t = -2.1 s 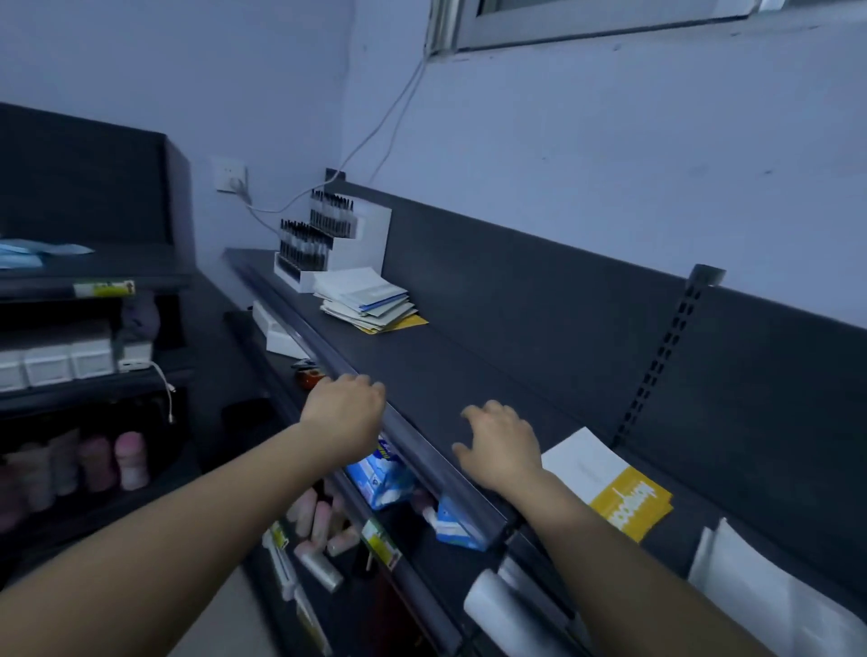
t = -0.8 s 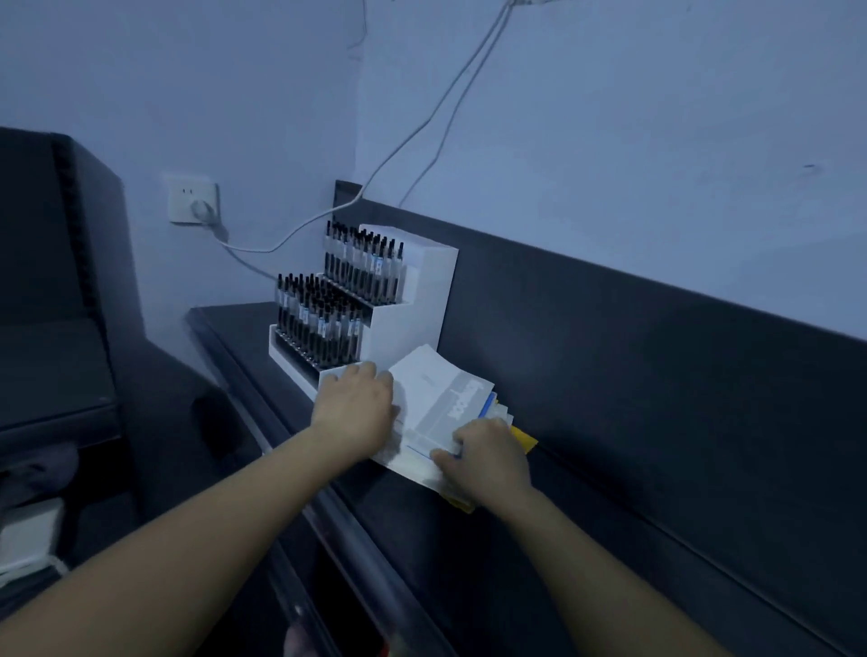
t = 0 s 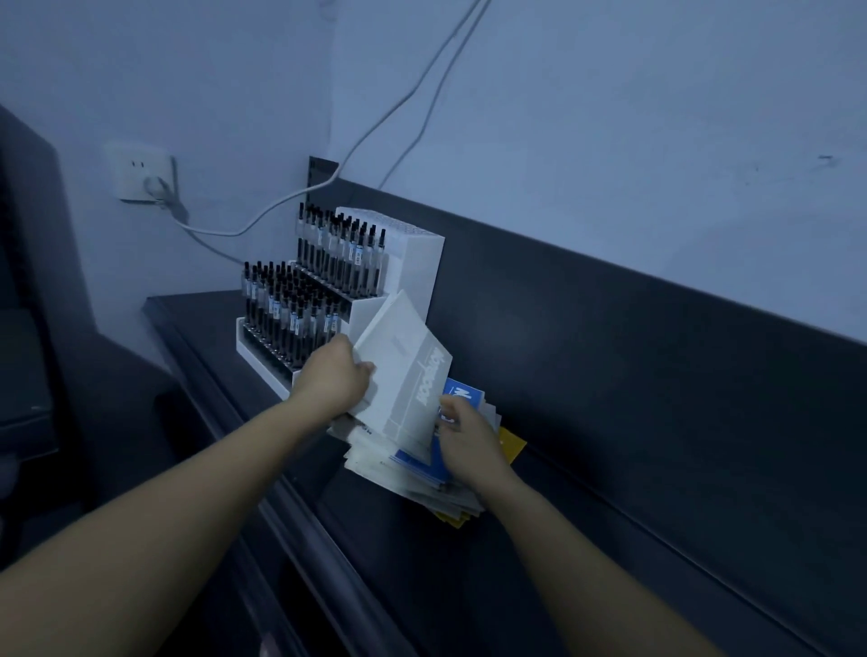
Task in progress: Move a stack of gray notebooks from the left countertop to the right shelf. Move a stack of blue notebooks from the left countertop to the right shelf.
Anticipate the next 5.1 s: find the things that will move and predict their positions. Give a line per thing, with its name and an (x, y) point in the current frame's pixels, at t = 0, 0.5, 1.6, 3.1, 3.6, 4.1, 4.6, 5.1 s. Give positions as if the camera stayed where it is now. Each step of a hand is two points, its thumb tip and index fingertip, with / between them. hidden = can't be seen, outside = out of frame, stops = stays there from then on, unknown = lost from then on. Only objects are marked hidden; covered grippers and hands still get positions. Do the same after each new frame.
stack of gray notebooks: (400, 375) (489, 405) outside hidden hidden hidden hidden hidden
left hand: (369, 357)/(353, 358) (436, 392)/(431, 404) unknown
right hand: (448, 430)/(426, 403) (536, 441)/(538, 425) unknown

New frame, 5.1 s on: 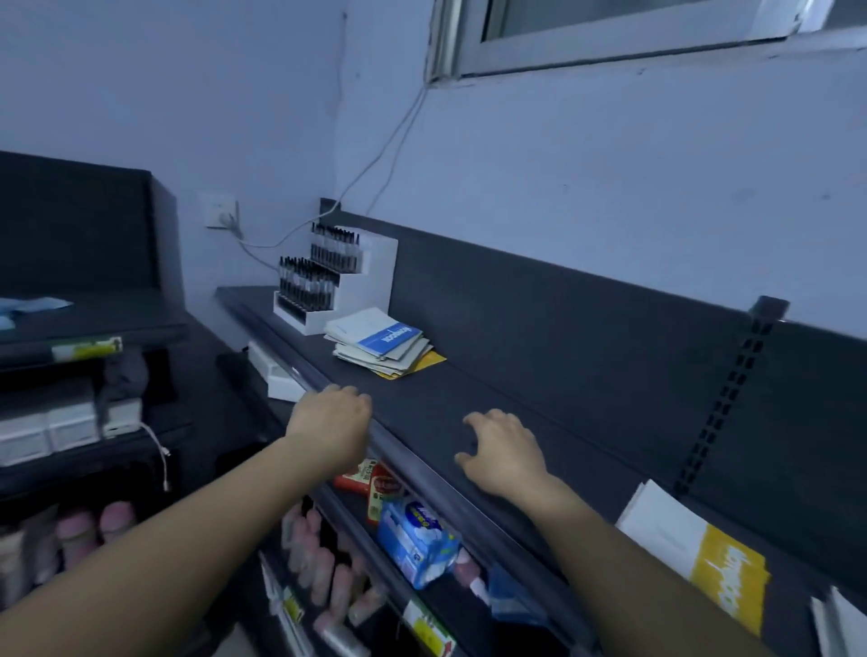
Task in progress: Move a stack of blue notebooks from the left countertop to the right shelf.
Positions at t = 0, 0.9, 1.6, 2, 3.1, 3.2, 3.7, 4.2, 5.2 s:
stack of blue notebooks: (373, 332) (370, 325) (363, 321) (368, 305) (556, 402) (584, 418) (739, 513) outside outside
left hand: (366, 420)/(363, 403) (336, 331)/(333, 325) (340, 318)/(332, 316) (338, 304)/(341, 308) (509, 398)/(523, 401) (534, 413)/(547, 415) (666, 489)/(686, 500) outside outside
right hand: (455, 449)/(465, 418) (374, 352)/(387, 341) (374, 350)/(382, 327) (392, 316)/(384, 327) (588, 429)/(592, 423) (622, 450)/(623, 442) (808, 583)/(799, 572) outside outside

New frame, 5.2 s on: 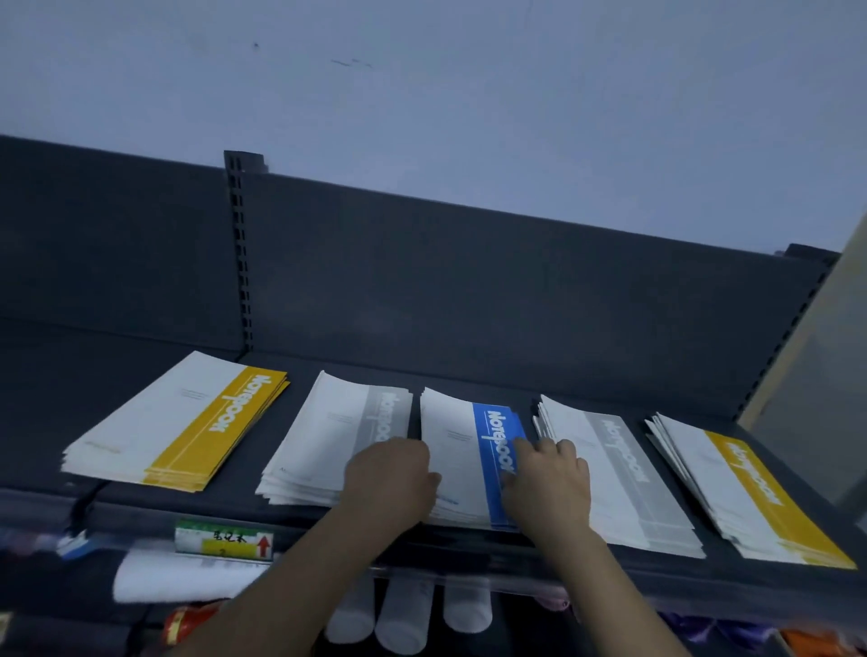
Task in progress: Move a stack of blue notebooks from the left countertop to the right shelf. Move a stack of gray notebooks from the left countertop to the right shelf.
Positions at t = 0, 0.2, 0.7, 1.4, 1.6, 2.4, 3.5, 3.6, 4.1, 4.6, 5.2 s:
left hand: (435, 462)/(416, 465) (356, 420)/(344, 414) outside outside outside outside outside outside outside outside outside
right hand: (512, 464)/(518, 446) (436, 427)/(446, 403) (126, 411)/(148, 380) outside outside outside outside outside outside outside outside

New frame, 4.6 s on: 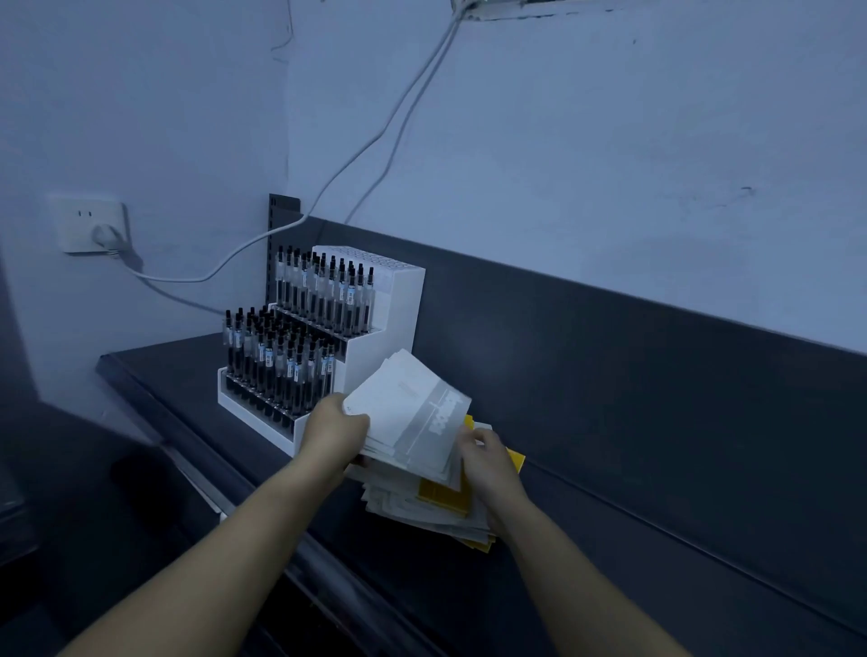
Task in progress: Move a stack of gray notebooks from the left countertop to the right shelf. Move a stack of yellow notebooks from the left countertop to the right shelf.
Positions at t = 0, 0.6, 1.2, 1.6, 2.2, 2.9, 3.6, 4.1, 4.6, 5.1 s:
stack of gray notebooks: (408, 413) (557, 455) outside outside outside outside outside stops
stack of yellow notebooks: (433, 488) (433, 488) (433, 488) (433, 488) (433, 488) (433, 488) (433, 488) (433, 488) (433, 488) (436, 440)
left hand: (358, 418)/(364, 405) (486, 446)/(512, 431) outside outside unknown
right hand: (462, 426)/(458, 435) (593, 492)/(599, 460) outside unknown

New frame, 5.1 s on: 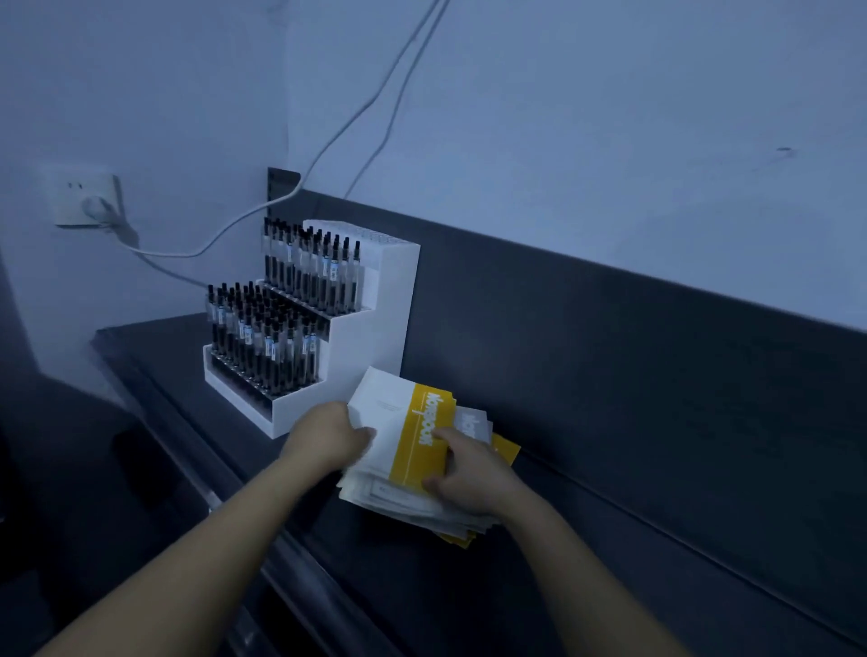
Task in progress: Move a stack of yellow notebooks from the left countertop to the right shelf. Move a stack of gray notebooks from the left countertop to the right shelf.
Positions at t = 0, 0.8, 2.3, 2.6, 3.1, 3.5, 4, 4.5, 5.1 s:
stack of yellow notebooks: (401, 428) (445, 442) hidden hidden hidden hidden hidden hidden hidden
left hand: (370, 426)/(349, 429) (401, 416)/(406, 426) unknown
right hand: (422, 477)/(430, 423) (503, 459)/(485, 465) unknown

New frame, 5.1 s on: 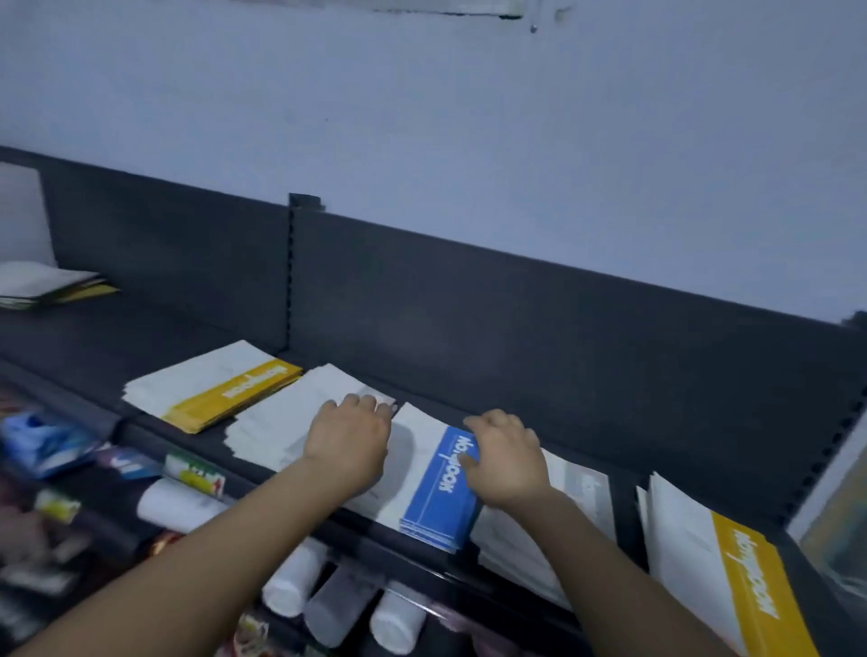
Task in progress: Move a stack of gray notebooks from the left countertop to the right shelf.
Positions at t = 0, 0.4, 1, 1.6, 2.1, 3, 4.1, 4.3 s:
stack of gray notebooks: (34, 279) (34, 279) (34, 279) (34, 279) (34, 279) (0, 277) outside outside
left hand: (379, 435)/(382, 404) (180, 407)/(181, 379) outside outside outside outside outside outside
right hand: (463, 444)/(465, 415) (274, 411)/(286, 382) (65, 376)/(89, 353) (12, 316)/(34, 300) (12, 301)/(34, 294) outside/(17, 279) (13, 252)/(13, 256) (19, 250)/(25, 246)

